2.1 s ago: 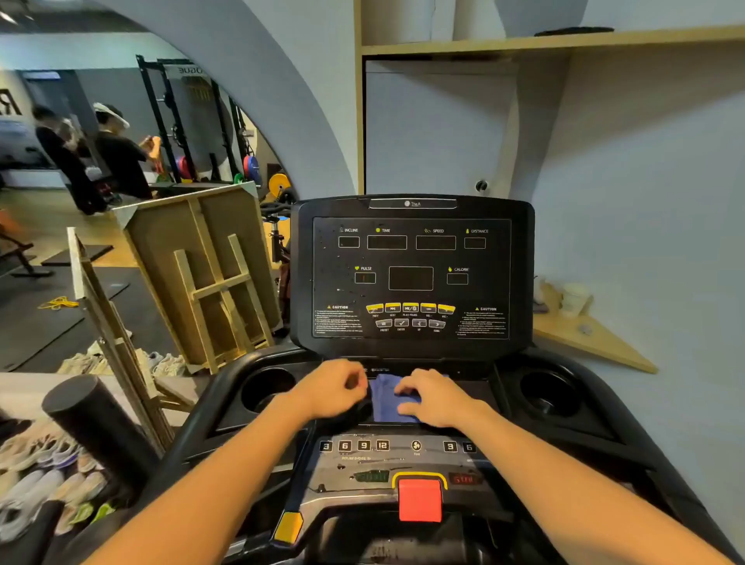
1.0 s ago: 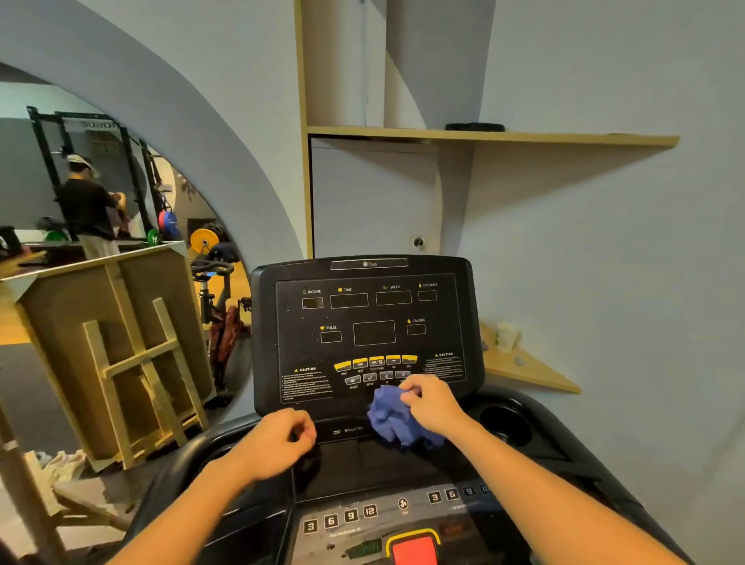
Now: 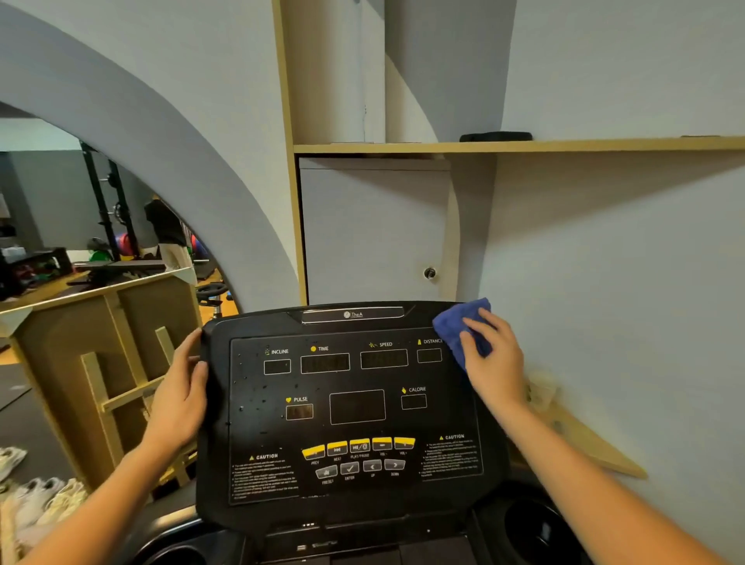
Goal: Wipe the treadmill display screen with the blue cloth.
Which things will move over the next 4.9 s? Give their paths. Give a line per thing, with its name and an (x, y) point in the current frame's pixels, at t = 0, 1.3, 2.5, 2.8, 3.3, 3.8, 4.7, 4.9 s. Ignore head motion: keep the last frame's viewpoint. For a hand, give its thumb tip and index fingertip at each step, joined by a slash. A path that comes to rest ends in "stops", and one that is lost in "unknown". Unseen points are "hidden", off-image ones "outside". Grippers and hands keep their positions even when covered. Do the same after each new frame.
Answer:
blue cloth: (463, 330) (455, 358) (430, 372) (416, 346) (319, 344) (350, 371) (253, 341) (241, 372)
left hand: (208, 361)/(200, 329) (208, 363)/(195, 331) (209, 364)/(197, 332) (210, 365)/(198, 333) (209, 365)/(197, 333) (207, 365)/(194, 333) (177, 392)/(166, 356) (160, 364)/(159, 334)
right hand: (466, 335)/(466, 321) (451, 379)/(451, 345) (416, 396)/(413, 360) (394, 354)/(404, 320) (302, 369)/(294, 333) (342, 400)/(326, 363) (238, 373)/(220, 333) (224, 411)/(200, 372)

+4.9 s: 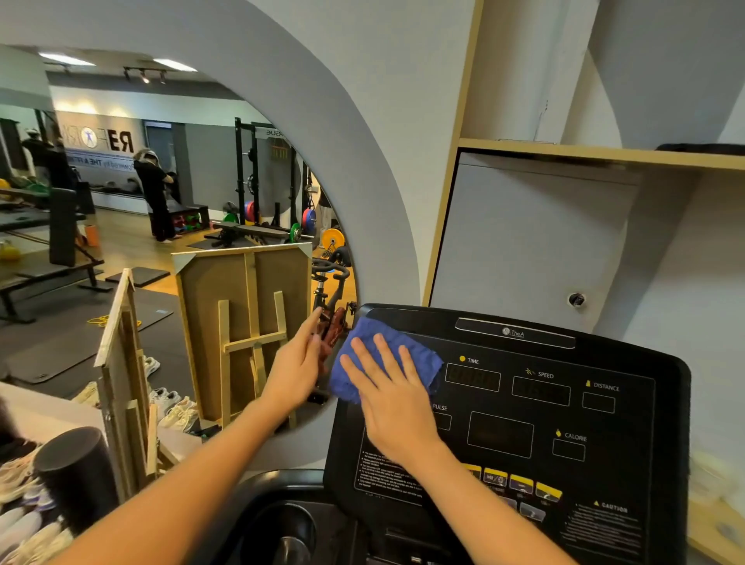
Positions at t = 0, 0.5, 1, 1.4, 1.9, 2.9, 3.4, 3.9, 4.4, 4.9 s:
blue cloth: (385, 362) (393, 437) (438, 359) (378, 424) (403, 502) (424, 436) (492, 522) (574, 447) (490, 488) (599, 544)
left hand: (317, 335)/(320, 306) (381, 293)/(389, 311) (380, 294)/(379, 320) (379, 296)/(375, 320) (379, 294)/(381, 318) stops
right hand: (364, 396)/(350, 353) (387, 474)/(362, 428) (417, 384)/(414, 341) (358, 461)/(342, 416) (390, 538)/(372, 497) (403, 470)/(395, 428) (480, 558)/(462, 512) (552, 453)/(548, 414) (476, 518)/(460, 471) outside/(574, 524)

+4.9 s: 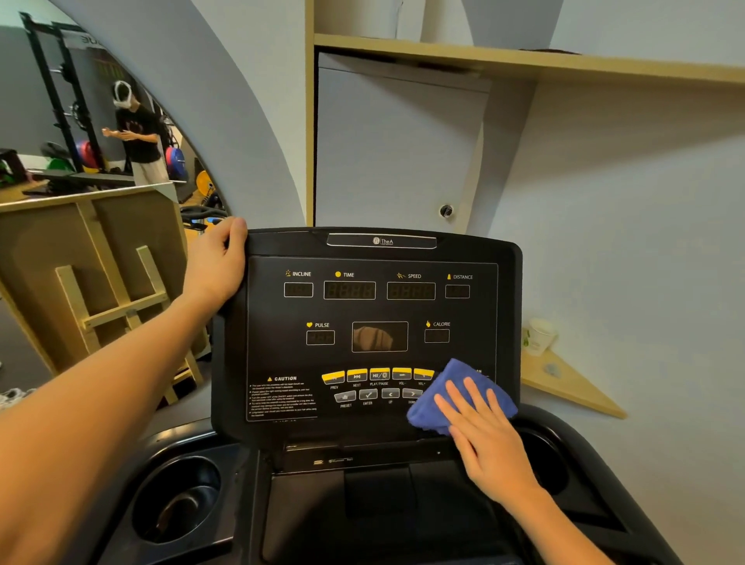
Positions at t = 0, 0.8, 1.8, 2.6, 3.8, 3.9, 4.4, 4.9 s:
blue cloth: (462, 401) (433, 279) (485, 365) (455, 258) (247, 305) (249, 338) (277, 425) (390, 422)
left hand: (240, 219)/(246, 249) (241, 219)/(247, 249) (241, 218)/(251, 247) (240, 220)/(251, 248) (137, 244)/(162, 251) (134, 251)/(160, 258) (169, 311)/(190, 313) (250, 385)/(232, 335)
right hand: (457, 422)/(445, 392) (407, 295)/(414, 262) (474, 374)/(483, 340) (433, 252)/(440, 225) (227, 348)/(201, 312) (233, 380)/(204, 348) (283, 461)/(244, 446) (404, 448)/(361, 430)

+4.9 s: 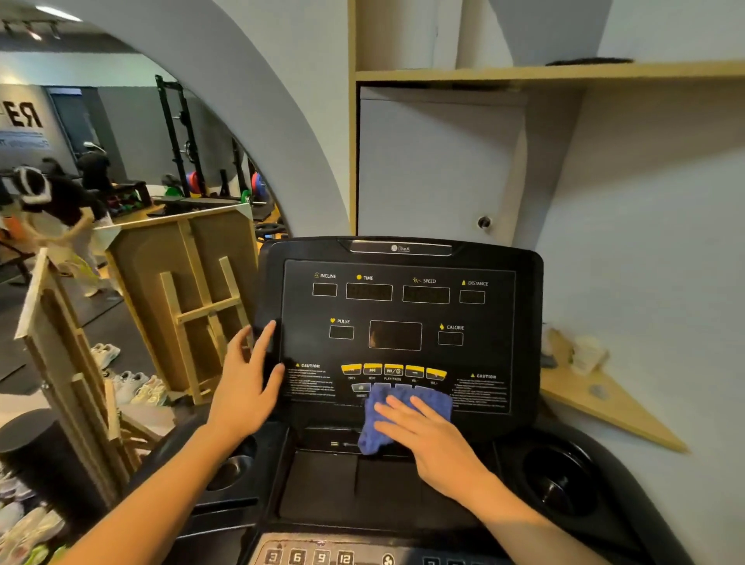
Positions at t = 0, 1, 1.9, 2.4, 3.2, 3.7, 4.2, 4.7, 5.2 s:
blue cloth: (403, 416) (476, 267) (339, 277) (325, 340) (387, 387) (447, 385) (492, 375) (498, 333) (474, 298)
left hand: (281, 367)/(269, 324) (302, 350)/(293, 315) (288, 343)/(271, 309) (280, 339)/(264, 304) (285, 344)/(267, 307) (288, 346)/(268, 308) stops
right hand: (416, 443)/(374, 419) (457, 274)/(469, 243) (318, 305)/(319, 268) (309, 371)/(294, 336) (382, 418)/(363, 382) (442, 415)/(429, 376) (482, 394)/(475, 356) (484, 349)/(484, 312) (456, 307)/(469, 278)

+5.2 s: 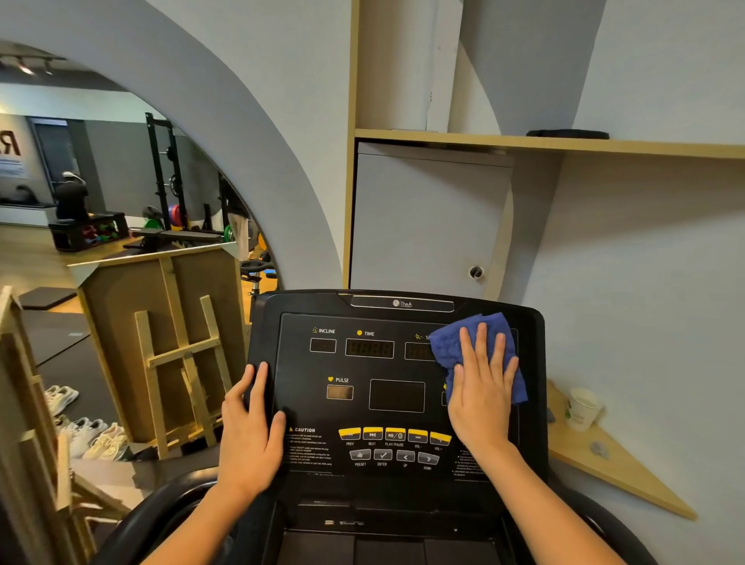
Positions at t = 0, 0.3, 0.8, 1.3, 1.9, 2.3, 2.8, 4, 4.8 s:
blue cloth: (477, 356) (441, 346) (366, 346) (347, 387) (405, 415) (448, 412) (485, 406) (324, 306) (275, 469)
left hand: (282, 412)/(259, 367) (281, 412)/(258, 367) (281, 414)/(259, 367) (279, 415)/(259, 368) (279, 415)/(259, 368) (279, 415)/(258, 369) (262, 419)/(248, 370) (161, 473)/(159, 420) (213, 386)/(210, 344)
right hand: (459, 366)/(470, 334) (418, 357)/(430, 324) (342, 373)/(351, 328) (332, 425)/(325, 380) (396, 448)/(385, 404) (436, 452)/(430, 397) (501, 429)/(493, 393) (341, 320)/(336, 292) (285, 487)/(241, 474)

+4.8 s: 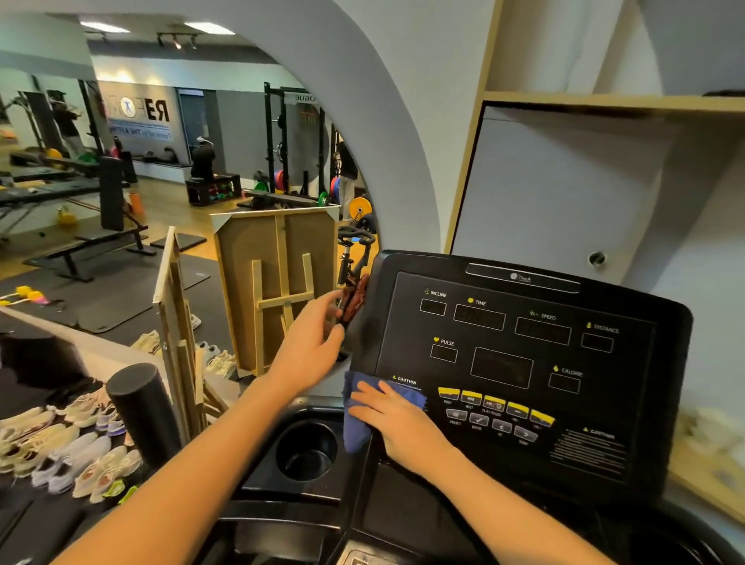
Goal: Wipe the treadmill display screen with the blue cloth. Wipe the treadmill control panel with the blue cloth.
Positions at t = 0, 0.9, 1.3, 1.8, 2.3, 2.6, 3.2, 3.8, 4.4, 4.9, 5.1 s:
blue cloth: (378, 408) outside outside outside outside outside outside outside outside outside outside
left hand: (341, 324)/(341, 289) (398, 450)/(408, 423) (377, 529)/(385, 493) outside outside outside stops
right hand: (385, 425)/(351, 405) outside/(638, 546) outside outside outside outside outside outside outside outside outside

